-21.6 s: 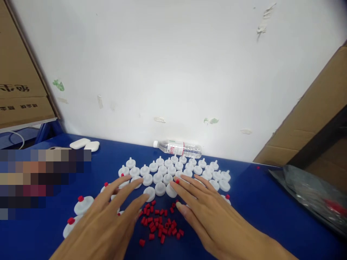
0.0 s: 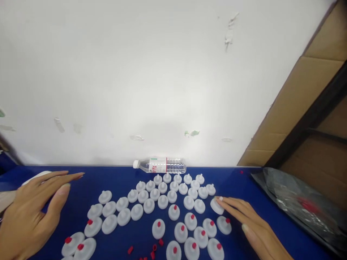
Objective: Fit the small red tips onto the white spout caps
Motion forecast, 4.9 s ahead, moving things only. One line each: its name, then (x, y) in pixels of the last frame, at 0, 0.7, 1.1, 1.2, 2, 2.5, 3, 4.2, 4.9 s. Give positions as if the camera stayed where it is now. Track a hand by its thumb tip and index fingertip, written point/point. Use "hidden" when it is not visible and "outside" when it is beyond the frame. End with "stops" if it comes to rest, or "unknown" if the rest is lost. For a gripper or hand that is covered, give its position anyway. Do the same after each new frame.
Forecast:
white spout cap: (217, 205) (213, 215) (210, 232) (208, 235) outside outside outside (138, 257) (128, 253)
left hand: (66, 187)/(76, 178) (114, 239)/(113, 247) (128, 251)/(132, 250) (128, 253)/(132, 254) (123, 258)/(143, 257) outside outside outside/(135, 257) (126, 249)/(136, 247)
right hand: (238, 227)/(222, 202) (226, 237)/(214, 208) (223, 256)/(209, 226) (220, 257)/(207, 230) outside outside outside (222, 222)/(205, 210) (205, 195)/(204, 188)

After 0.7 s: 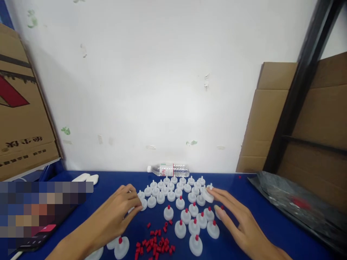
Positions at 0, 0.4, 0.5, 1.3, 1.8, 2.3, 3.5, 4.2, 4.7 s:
white spout cap: (208, 194) (204, 201) (202, 203) (169, 220) (177, 216) (175, 238) (159, 203) (150, 216) (150, 217)
left hand: (142, 204)/(141, 212) (149, 220)/(151, 221) (149, 222)/(151, 224) (149, 211)/(161, 210) (163, 225)/(168, 223) (163, 240)/(168, 240) (146, 207)/(158, 202) (149, 213)/(154, 216) (151, 223)/(152, 233)
right hand: (217, 209)/(208, 190) (214, 219)/(203, 197) (212, 219)/(201, 199) (169, 228)/(163, 223) (182, 228)/(176, 224) (177, 253)/(173, 251) (209, 189)/(200, 186) (205, 188)/(206, 185) (207, 184)/(205, 176)

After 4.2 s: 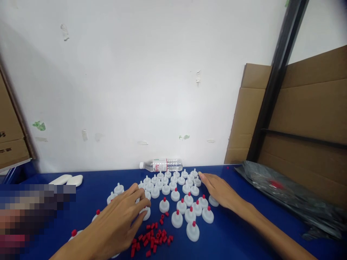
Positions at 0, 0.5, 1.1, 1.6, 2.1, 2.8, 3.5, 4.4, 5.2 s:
white spout cap: hidden hidden (182, 215) (180, 223) (179, 230) (176, 240) (174, 256) (177, 234) (202, 175)
small red tip: hidden hidden hidden (167, 222) (168, 227) (165, 237) hidden hidden (197, 169)
left hand: (144, 208)/(150, 212) (147, 219)/(148, 230) (156, 214)/(164, 214) (164, 223)/(171, 220) (164, 226)/(175, 227) (166, 237)/(163, 240) (160, 244)/(164, 254) (169, 233)/(169, 250) (139, 186)/(137, 192)
right hand: (198, 179)/(199, 178) (201, 175)/(198, 169) (187, 228)/(174, 227) (184, 236)/(176, 239) (174, 244)/(172, 246) (169, 250)/(169, 251) (166, 245)/(171, 252) (187, 249)/(175, 248) (202, 174)/(196, 172)

